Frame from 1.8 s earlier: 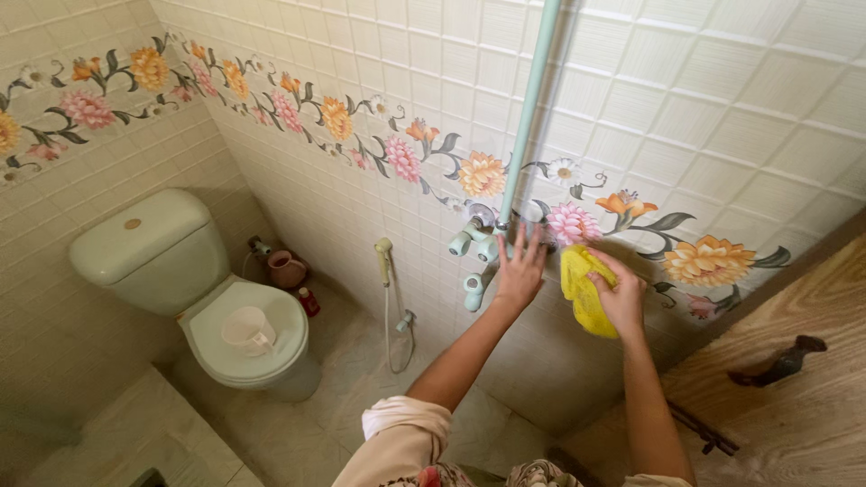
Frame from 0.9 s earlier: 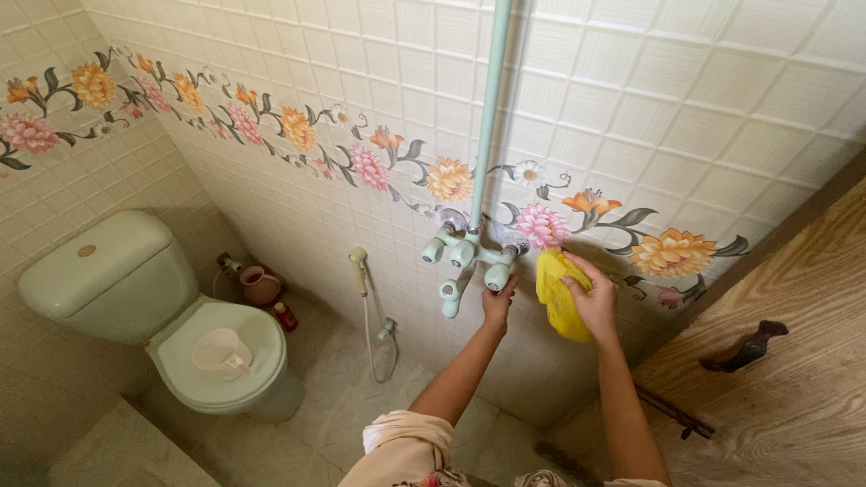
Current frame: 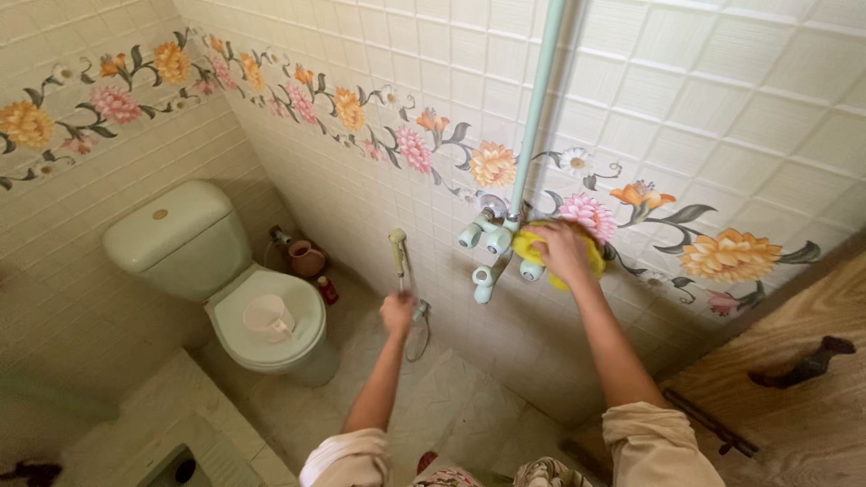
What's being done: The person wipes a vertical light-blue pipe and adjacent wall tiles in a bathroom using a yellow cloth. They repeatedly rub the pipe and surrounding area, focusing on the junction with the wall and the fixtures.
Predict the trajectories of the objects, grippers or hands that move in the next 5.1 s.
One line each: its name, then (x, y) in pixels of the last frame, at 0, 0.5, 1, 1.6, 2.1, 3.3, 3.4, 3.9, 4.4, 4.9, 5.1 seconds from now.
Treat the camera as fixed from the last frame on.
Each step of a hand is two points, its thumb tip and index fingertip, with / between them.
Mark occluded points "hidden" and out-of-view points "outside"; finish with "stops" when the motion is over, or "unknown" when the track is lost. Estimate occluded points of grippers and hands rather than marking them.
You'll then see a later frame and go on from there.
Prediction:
yellow cloth: (552, 253) (582, 268) (566, 255) (562, 239) (565, 246) (564, 283) (583, 295) (553, 248) (553, 270) (510, 245) (484, 271)
left hand: (410, 298)/(396, 283) (487, 251)/(463, 233) (489, 253)/(464, 233) (490, 252)/(464, 231) (490, 252)/(464, 230) (490, 254)/(464, 232) (490, 254)/(465, 232) (488, 256)/(463, 233) (489, 255)/(462, 231) (482, 264)/(455, 237) (435, 270)/(428, 257)
right hand: (533, 245)/(525, 229) (587, 264)/(585, 241) (551, 246)/(540, 229) (551, 228)/(543, 213) (565, 242)/(566, 222) (570, 266)/(567, 246) (581, 280)/(577, 261) (537, 239)/(530, 223) (533, 263)/(520, 250) (504, 235)/(501, 215) (476, 257)/(471, 241)

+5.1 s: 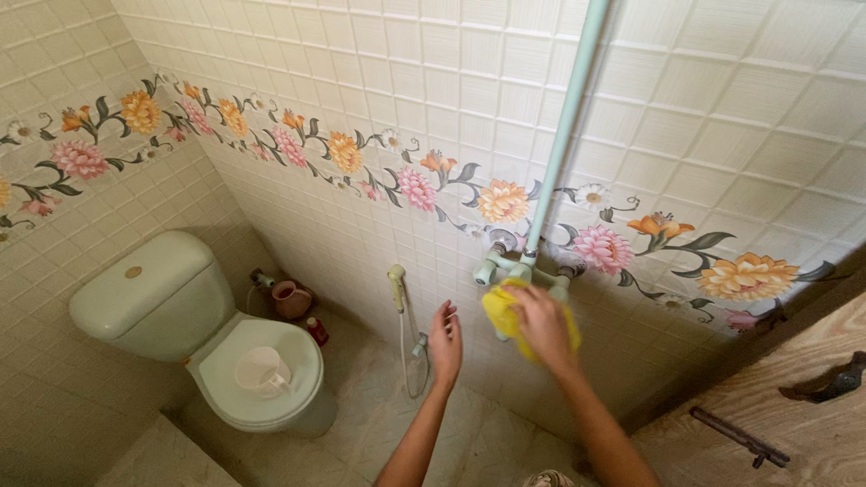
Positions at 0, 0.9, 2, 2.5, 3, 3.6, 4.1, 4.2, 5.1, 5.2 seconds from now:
yellow cloth: (518, 317) (451, 278) (470, 293) (495, 244) (497, 258) (499, 248) (496, 261) stops
left hand: (457, 315)/(447, 302) (440, 268)/(426, 257) (475, 263)/(464, 262) (508, 238)/(499, 228) (501, 259)/(495, 242) (499, 246)/(486, 232) (503, 258)/(495, 241) (502, 252)/(489, 234) (504, 250)/(499, 232) (507, 262)/(498, 240)
right hand: (507, 302)/(500, 286) (510, 272)/(508, 259) (527, 236)/(537, 227) stops

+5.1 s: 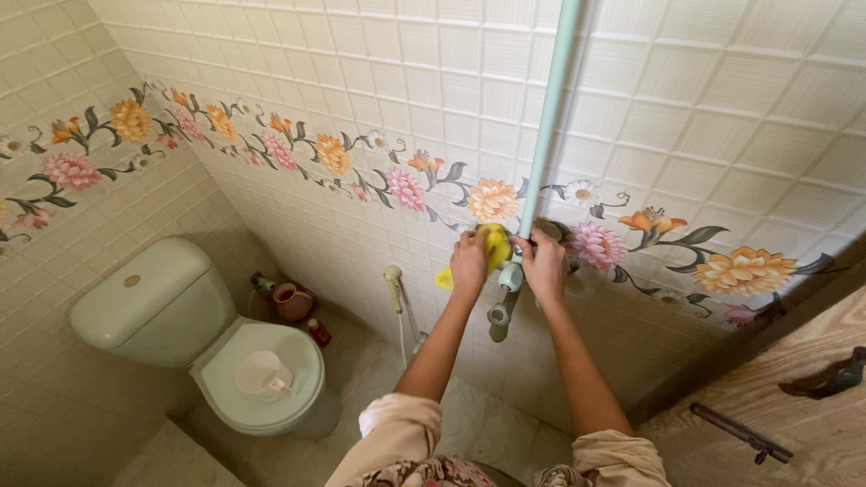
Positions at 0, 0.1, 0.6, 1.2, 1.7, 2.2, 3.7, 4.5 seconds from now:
yellow cloth: (489, 253) (487, 256) (483, 263) (481, 266) (477, 270) (485, 258) (467, 267) (474, 227)
left hand: (492, 250)/(487, 233) (495, 262)/(486, 241) (486, 274)/(478, 257) (483, 286)/(474, 259) (479, 274)/(470, 259) (487, 258)/(479, 252) (477, 247)/(471, 243) (506, 247)/(506, 246)

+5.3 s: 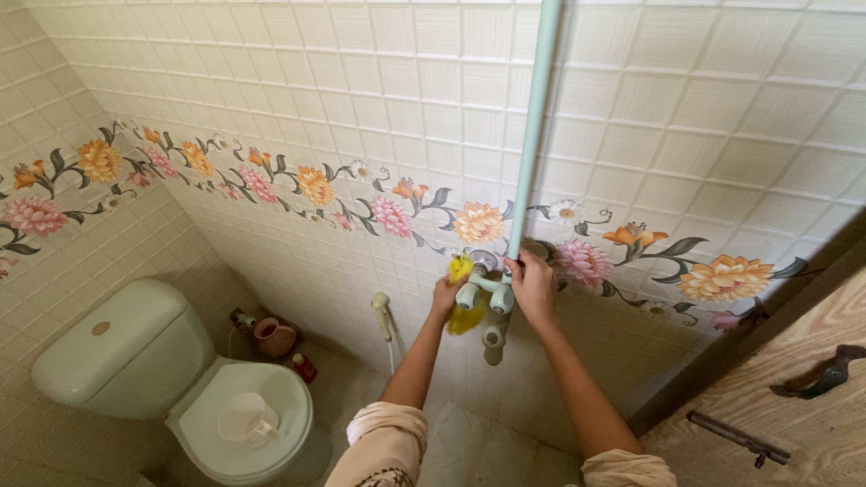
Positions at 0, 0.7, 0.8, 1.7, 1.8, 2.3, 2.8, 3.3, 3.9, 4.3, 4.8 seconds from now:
yellow cloth: (463, 296) (477, 268) (479, 272) (473, 272) (473, 272) (465, 294) (470, 293) (474, 280) (446, 313) (477, 273) (478, 257)
left hand: (471, 269)/(473, 269) (491, 276)/(488, 261) (484, 277)/(476, 266) (481, 270)/(470, 257) (479, 272)/(468, 257) (482, 298)/(475, 282) (480, 306)/(469, 281) (478, 284)/(470, 273) (466, 283)/(463, 287) (484, 271)/(483, 263) (484, 262)/(471, 247)

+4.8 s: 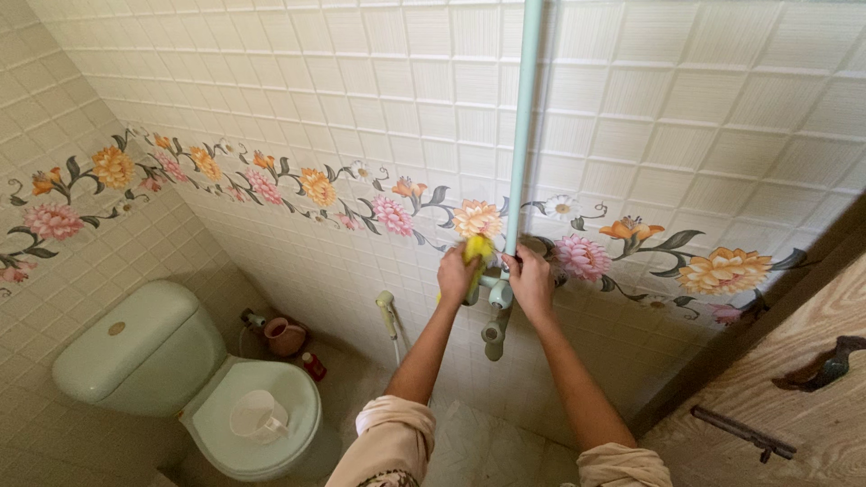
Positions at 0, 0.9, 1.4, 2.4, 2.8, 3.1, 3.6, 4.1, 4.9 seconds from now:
yellow cloth: (475, 253) (472, 259) (469, 272) (492, 319) (542, 326) (577, 340) (555, 264) (543, 276) (548, 273)
left hand: (480, 258)/(468, 244) (484, 263)/(479, 250) (495, 276)/(493, 264) (501, 326)/(480, 308) (568, 352)/(558, 318) (599, 400)/(580, 337) (512, 337)/(498, 315) stops
right hand: (506, 255)/(513, 245) (506, 256)/(512, 245) (507, 256)/(513, 243) (516, 352)/(512, 342) (564, 347)/(566, 326) (588, 344)/(595, 327) (566, 275)/(569, 257) (548, 289)/(556, 271) (559, 285)/(563, 263)

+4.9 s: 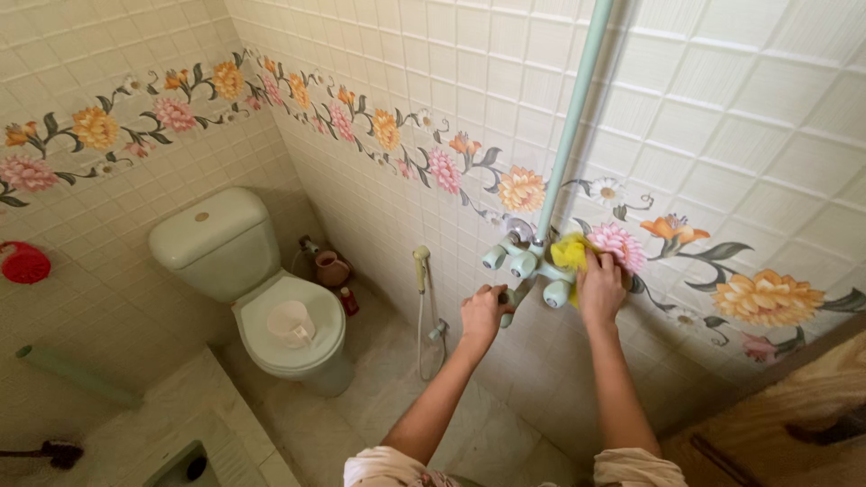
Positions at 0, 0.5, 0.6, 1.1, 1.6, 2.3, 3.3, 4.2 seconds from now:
yellow cloth: (571, 258) (538, 337) (525, 315) (540, 342) (526, 313) (474, 326) (491, 283) (494, 288)
left hand: (511, 309)/(505, 288) (513, 311)/(506, 290) (512, 311)/(504, 289) (512, 311)/(504, 290) (511, 308)/(502, 285) (480, 333)/(475, 324) (496, 293)/(506, 277) (496, 294)/(504, 274)
right hand: (579, 273)/(589, 252) (544, 321)/(560, 310) (532, 315)/(545, 296) (542, 333)/(545, 310) (530, 306)/(536, 285) (468, 358)/(484, 325) (486, 317)/(495, 292) (491, 324)/(494, 292)

